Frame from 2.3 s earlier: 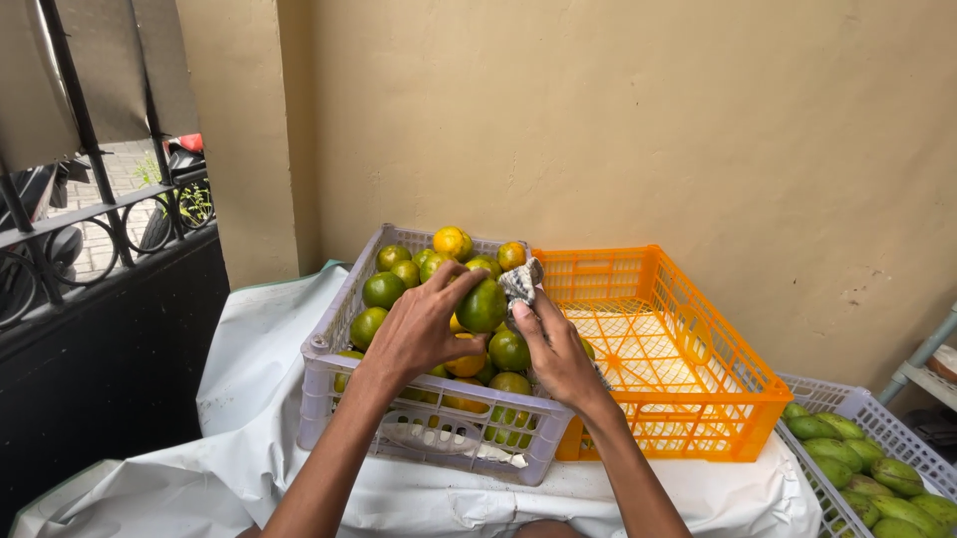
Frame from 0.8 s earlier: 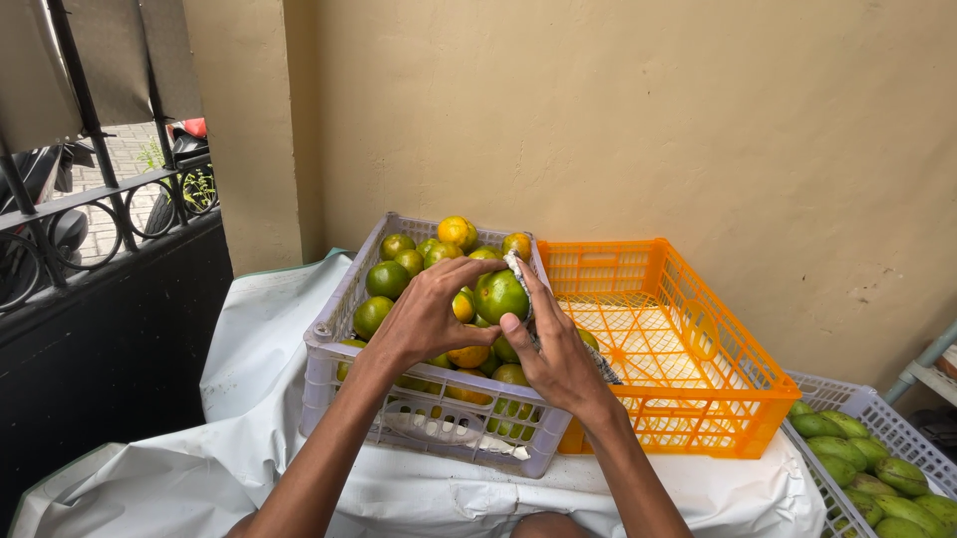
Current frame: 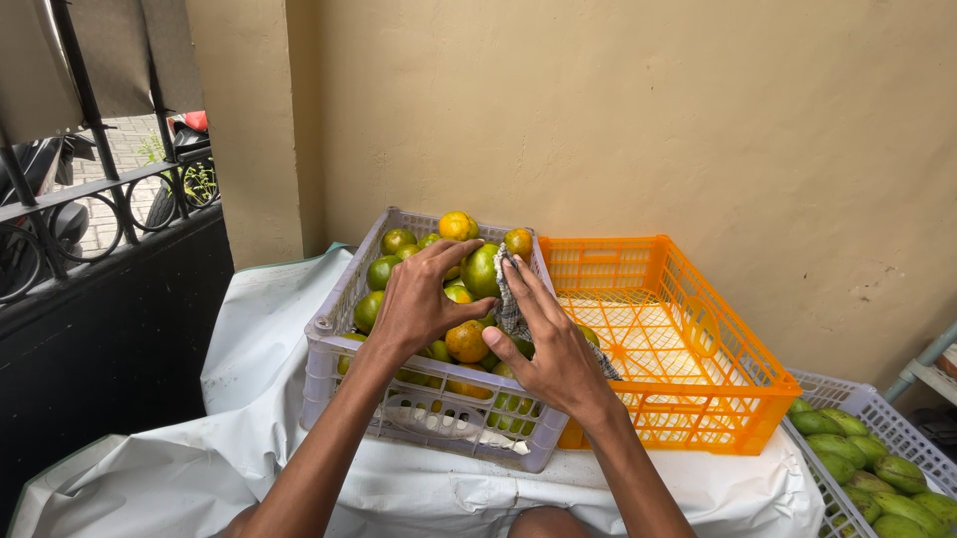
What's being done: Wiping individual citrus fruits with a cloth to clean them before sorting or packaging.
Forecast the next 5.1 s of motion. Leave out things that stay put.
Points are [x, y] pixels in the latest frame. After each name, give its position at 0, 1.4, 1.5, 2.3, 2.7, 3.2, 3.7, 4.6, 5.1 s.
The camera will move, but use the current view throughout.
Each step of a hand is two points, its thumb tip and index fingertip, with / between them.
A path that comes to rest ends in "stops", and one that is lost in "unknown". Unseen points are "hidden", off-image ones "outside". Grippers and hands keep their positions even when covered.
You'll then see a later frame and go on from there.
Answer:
green citrus fruit: [483, 272] [486, 278] [487, 281] [498, 285] [485, 263] [486, 275] [478, 264] [495, 285] [481, 272]
checkered cloth: [508, 296] [512, 300] [515, 302] [529, 308] [529, 311] [507, 301] [505, 304] [515, 300] [507, 298]
left hand: [486, 304]/[478, 246] [482, 309]/[484, 253] [480, 312]/[486, 256] [489, 313]/[494, 255] [488, 294]/[476, 232] [487, 308]/[488, 244] [487, 297]/[473, 234] [493, 318]/[497, 253] [485, 306]/[482, 236]
right hand: [486, 332]/[504, 260] [497, 312]/[506, 271] [506, 306]/[508, 276] [562, 296]/[559, 303] [570, 294]/[565, 301] [506, 309]/[507, 271] [487, 331]/[508, 271] [485, 333]/[516, 254] [487, 336]/[505, 257]

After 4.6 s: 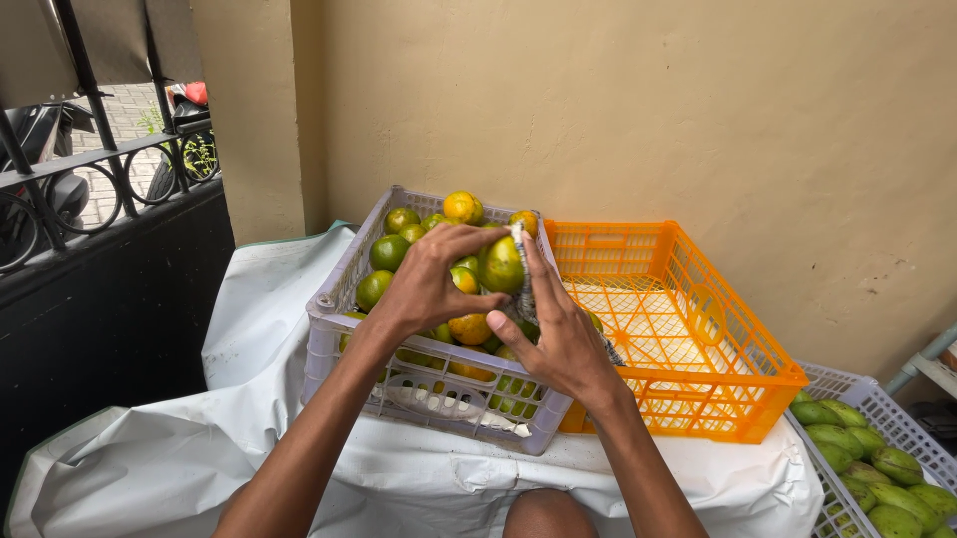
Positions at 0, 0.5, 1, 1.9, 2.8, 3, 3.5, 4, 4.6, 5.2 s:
green citrus fruit: [502, 265] [488, 250] [484, 251] [485, 254] [512, 276] [502, 252] [502, 254] [514, 276] [501, 257] [501, 283]
left hand: [500, 298]/[506, 232] [491, 286]/[491, 213] [490, 289]/[481, 220] [504, 284]/[478, 226] [508, 306]/[512, 238] [503, 284]/[499, 217] [504, 289]/[495, 222] [507, 310]/[507, 236] [502, 292]/[492, 225] [500, 315]/[499, 252]
right hand: [492, 313]/[525, 233] [494, 316]/[514, 236] [490, 318]/[500, 247] [489, 320]/[495, 247] [508, 300]/[533, 238] [501, 305]/[535, 231] [505, 312]/[535, 237] [505, 310]/[535, 240] [497, 318]/[530, 233] [490, 323]/[509, 248]

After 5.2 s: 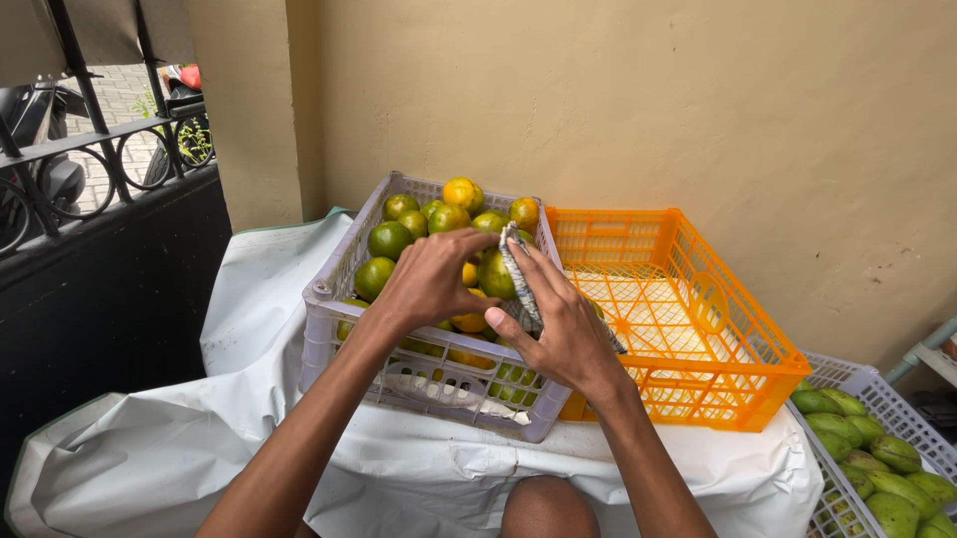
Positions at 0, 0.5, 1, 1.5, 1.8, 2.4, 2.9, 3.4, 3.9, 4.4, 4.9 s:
green citrus fruit: [499, 273] [507, 283] [504, 263] [489, 242] [510, 249] [505, 249] [509, 262] [512, 266] [512, 262] [516, 262] [497, 244]
checkered cloth: [517, 272] [518, 270] [519, 261] [518, 256] [537, 259] [525, 281] [521, 288] [518, 300] [522, 295] [519, 300] [524, 260]
left hand: [499, 306]/[498, 242] [508, 318]/[501, 253] [507, 291]/[496, 230] [488, 275]/[477, 214] [519, 274]/[493, 220] [512, 265]/[484, 223] [507, 242]/[485, 267] [512, 247]/[491, 274] [525, 270]/[492, 269] [508, 251]/[496, 261] [514, 260]/[482, 228]
right hand: [488, 315]/[508, 238] [489, 308]/[508, 233] [483, 311]/[510, 222] [481, 308]/[514, 225] [506, 267]/[528, 218] [503, 274]/[526, 220] [491, 287]/[526, 218] [493, 287]/[521, 232] [500, 288]/[522, 233] [498, 286]/[524, 229] [485, 292]/[518, 218]

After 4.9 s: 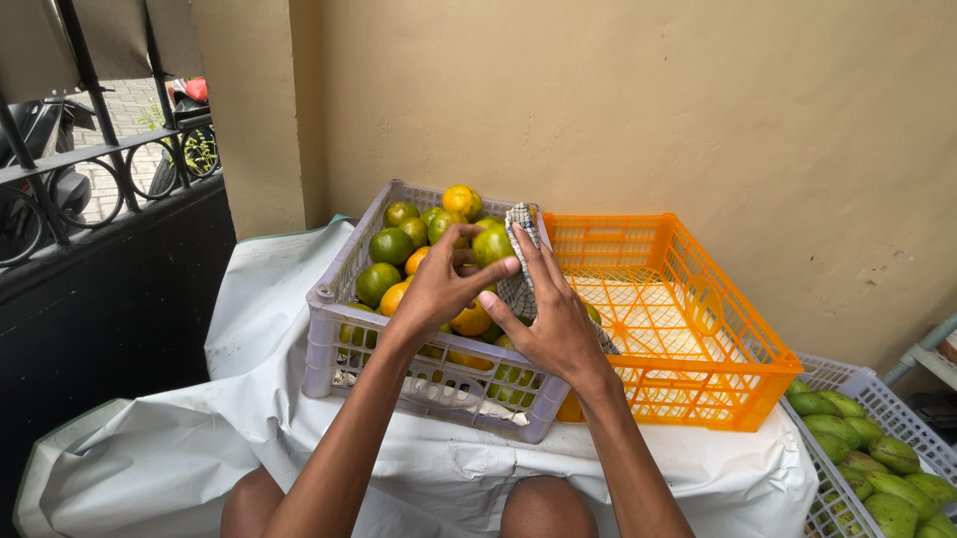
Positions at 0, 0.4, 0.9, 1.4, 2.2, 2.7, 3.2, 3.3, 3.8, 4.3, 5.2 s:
green citrus fruit: [495, 250] [483, 236] [493, 241] [497, 249] [494, 245] [491, 243] [488, 241] [498, 257] [486, 241] [498, 238] [523, 257]
left hand: [511, 265]/[481, 234] [499, 259]/[473, 211] [509, 271]/[483, 218] [512, 275]/[490, 221] [508, 293]/[481, 206] [501, 282]/[455, 197] [503, 269]/[450, 198] [516, 287]/[470, 199] [503, 268]/[460, 199] [511, 261]/[483, 222] [525, 276]/[510, 235]
right hand: [483, 296]/[515, 224] [481, 299]/[512, 228] [494, 291]/[522, 227] [484, 302]/[507, 231] [483, 299]/[484, 250] [484, 294]/[486, 238] [482, 295]/[510, 222] [483, 293]/[506, 222] [486, 295]/[499, 229] [494, 293]/[520, 218] [525, 274]/[542, 215]

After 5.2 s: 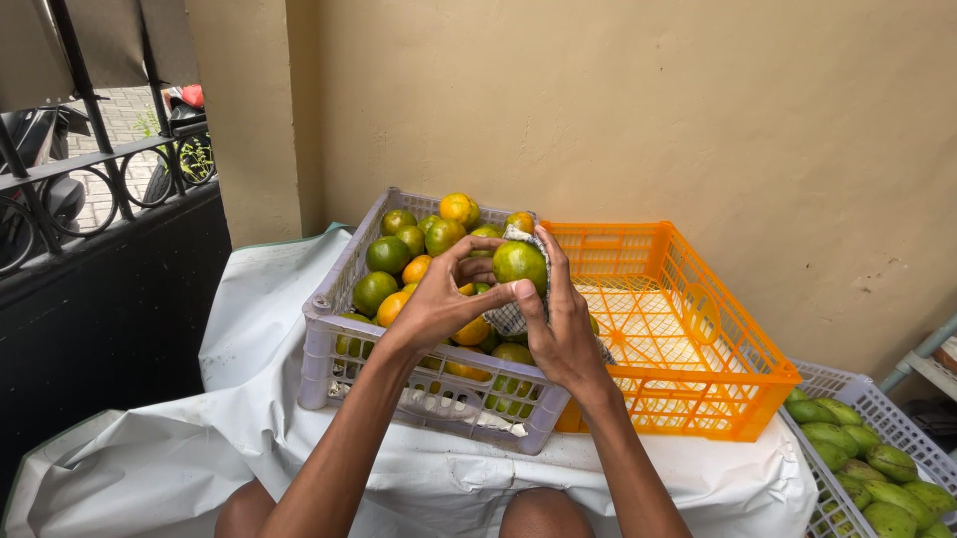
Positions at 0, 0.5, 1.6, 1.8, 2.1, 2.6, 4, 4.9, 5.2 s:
green citrus fruit: [519, 267] [517, 274] [501, 273] [481, 253] [507, 274] [482, 250] [502, 265] [517, 297] [491, 258]
checkered cloth: [529, 284] [538, 280] [511, 273] [507, 271] [529, 272] [506, 266] [516, 274] [525, 272] [503, 268]
left hand: [521, 287]/[506, 245] [522, 305]/[509, 238] [513, 301]/[490, 240] [503, 284]/[474, 224] [521, 304]/[499, 238] [501, 276]/[473, 225] [515, 269]/[492, 243] [530, 313]/[517, 253] [503, 281]/[484, 222]
right hand: [521, 285]/[538, 226] [517, 294]/[538, 233] [494, 300]/[505, 237] [490, 303]/[501, 239] [502, 296]/[526, 235] [494, 308]/[508, 234] [496, 311]/[527, 232] [513, 301]/[529, 236] [491, 319]/[500, 246]

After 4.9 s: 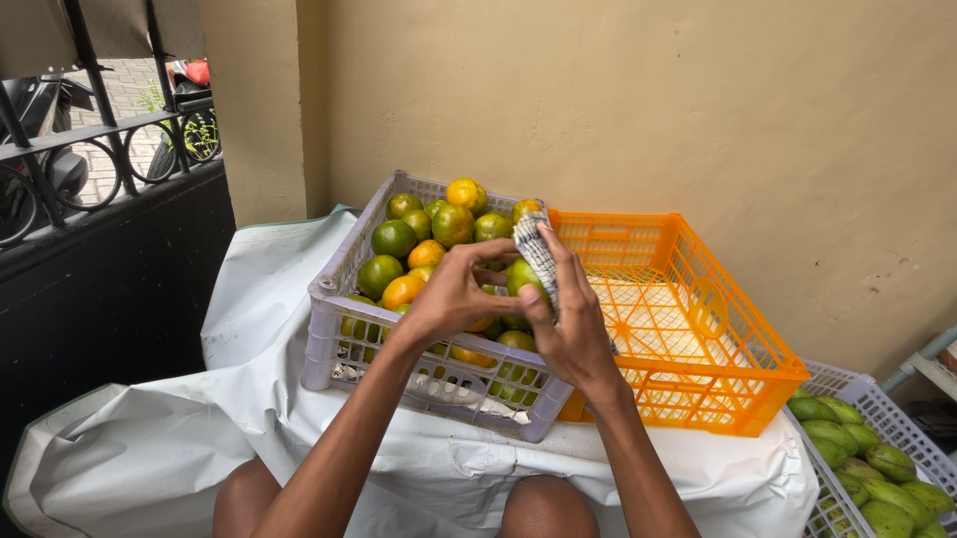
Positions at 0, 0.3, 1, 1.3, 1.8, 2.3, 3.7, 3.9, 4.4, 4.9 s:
green citrus fruit: [528, 282] [502, 242] [511, 249] [514, 238] [520, 252] [519, 255] [513, 249] [531, 273] stops
checkered cloth: [537, 257] [514, 252] [517, 258] [537, 268] [541, 269] [543, 274] [531, 255] [548, 276] stops
left hand: [540, 299]/[528, 238] [514, 266]/[495, 205] [519, 282]/[506, 214] [530, 264]/[507, 212] [534, 283]/[516, 224] [540, 289]/[524, 228] [521, 272]/[500, 228] [535, 297]/[526, 243] [535, 299]/[522, 240] [538, 301]/[531, 241]
right hand: [525, 286]/[541, 220] [501, 303]/[512, 229] [504, 294]/[514, 222] [528, 283]/[546, 221] [535, 284]/[559, 218] [529, 294]/[557, 220] [509, 300]/[534, 217] [547, 283]/[557, 229] [545, 288]/[560, 229] [541, 282]/[551, 231]

